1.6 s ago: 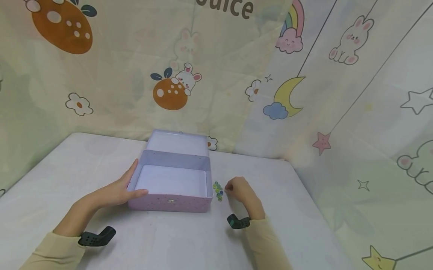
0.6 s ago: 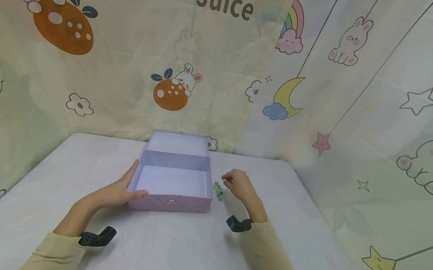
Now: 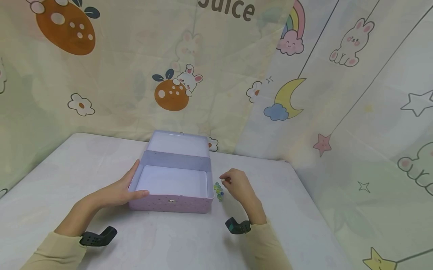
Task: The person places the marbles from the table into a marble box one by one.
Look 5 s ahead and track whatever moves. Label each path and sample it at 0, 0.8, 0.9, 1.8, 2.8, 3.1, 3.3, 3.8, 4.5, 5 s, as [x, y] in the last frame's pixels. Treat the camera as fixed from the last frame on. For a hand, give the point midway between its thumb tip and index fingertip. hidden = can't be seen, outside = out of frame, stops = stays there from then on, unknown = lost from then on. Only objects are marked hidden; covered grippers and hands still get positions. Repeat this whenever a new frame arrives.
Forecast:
dark glass marble: [221, 178] [216, 177] [214, 177] [193, 173] [186, 179] [183, 178] [181, 179] [174, 180] hidden hidden
right hand: [223, 182] [218, 181] [217, 181] [195, 176] [189, 181] [186, 181] [184, 181] [196, 155] [216, 177] [215, 182]

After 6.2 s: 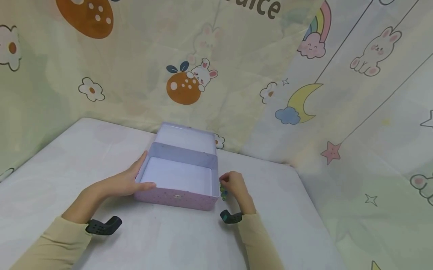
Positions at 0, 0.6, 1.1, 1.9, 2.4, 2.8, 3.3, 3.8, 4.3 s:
yellow-green glass marble: hidden hidden hidden [223, 179] [225, 175] [226, 171] [223, 167] [211, 169] [202, 170]
right hand: [222, 182] [222, 181] [222, 180] [224, 178] [226, 177] [226, 173] [224, 169] [212, 171] [204, 173]

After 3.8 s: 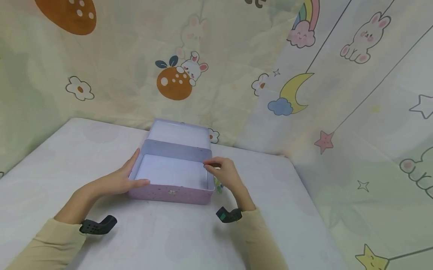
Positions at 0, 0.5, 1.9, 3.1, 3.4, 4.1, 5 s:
yellow-green glass marble: [204, 164] [196, 165] [188, 178] [167, 186] stops
right hand: [205, 166] [197, 169] [191, 179] [221, 161] [221, 174] [218, 180] [223, 180]

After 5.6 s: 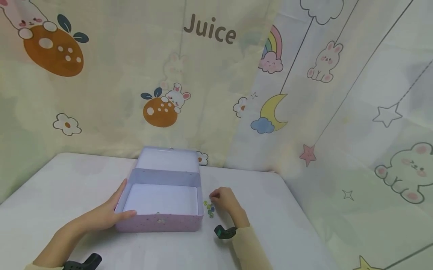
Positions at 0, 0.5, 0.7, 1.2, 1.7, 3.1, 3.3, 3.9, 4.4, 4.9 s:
teal glass marble: [211, 197] [210, 192] [209, 190] [208, 188] [207, 187] [204, 188] [203, 188] [203, 185] [203, 180] [193, 176]
right hand: [212, 199] [213, 196] [210, 195] [209, 193] [207, 192] [205, 194] [205, 193] [206, 191] [207, 185] [198, 183]

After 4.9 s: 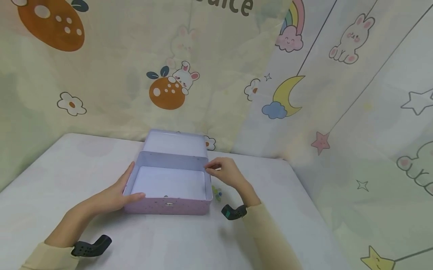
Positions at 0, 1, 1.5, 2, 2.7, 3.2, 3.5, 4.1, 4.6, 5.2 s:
teal glass marble: [206, 167] [191, 175] [189, 175] [188, 179] [184, 177] [161, 180] stops
right hand: [207, 170] [193, 176] [192, 177] [193, 181] [187, 175] [216, 168] [221, 182] [217, 189] [219, 191] [221, 189]

